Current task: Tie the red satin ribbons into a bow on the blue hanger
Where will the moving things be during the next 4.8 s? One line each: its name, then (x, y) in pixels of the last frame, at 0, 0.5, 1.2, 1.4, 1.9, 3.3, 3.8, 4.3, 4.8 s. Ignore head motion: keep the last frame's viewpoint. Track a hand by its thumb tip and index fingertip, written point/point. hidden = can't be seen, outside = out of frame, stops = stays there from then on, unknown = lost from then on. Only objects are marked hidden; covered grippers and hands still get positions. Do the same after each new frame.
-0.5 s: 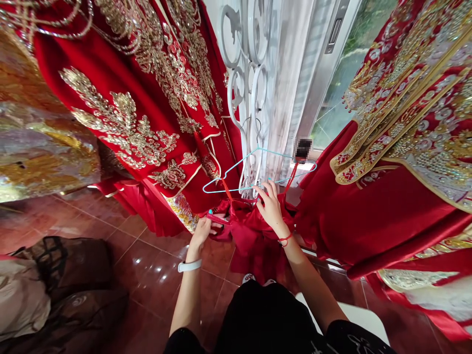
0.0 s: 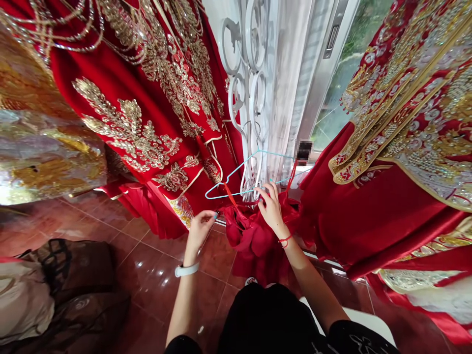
red satin dress with ribbon straps: (256, 239) (258, 239) (256, 237) (254, 237) (252, 236) (252, 231) (253, 229) (256, 227) (257, 227)
left hand: (218, 217)/(218, 212) (231, 245)/(237, 241) (212, 217)/(215, 225) (206, 211)/(208, 208) (201, 208)/(198, 215) (226, 189)/(227, 187) (226, 192)/(224, 191) (228, 188)/(225, 189) (228, 188)/(225, 189)
right hand: (262, 202)/(252, 189) (263, 202)/(252, 189) (262, 202)/(251, 190) (262, 202)/(251, 190) (260, 202)/(250, 191) (262, 204)/(251, 192) (269, 202)/(262, 192) (295, 210)/(295, 207) (307, 193)/(307, 195)

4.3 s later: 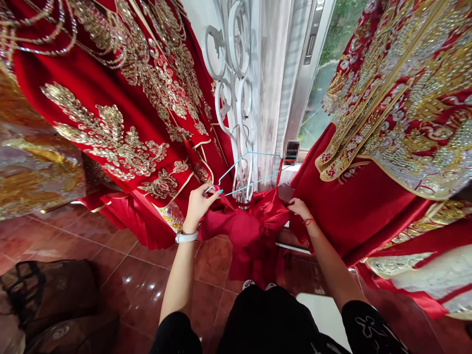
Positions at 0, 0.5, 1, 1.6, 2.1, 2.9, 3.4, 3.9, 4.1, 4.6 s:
left hand: (220, 192)/(217, 194) (221, 192)/(217, 194) (218, 193)/(214, 198) (217, 191)/(214, 195) (215, 189)/(210, 184) (204, 204)/(201, 198) (202, 214)/(202, 212) (189, 196)/(187, 195) (194, 189)/(196, 182) (212, 185)/(220, 176)
right hand: (288, 209)/(287, 206) (297, 192)/(298, 194) (311, 171)/(311, 166) (294, 164)/(293, 161) (291, 172)/(288, 167) (248, 200)/(237, 188) (249, 201)/(239, 190) (248, 202)/(237, 192) (247, 203)/(236, 192) (244, 204)/(236, 193)

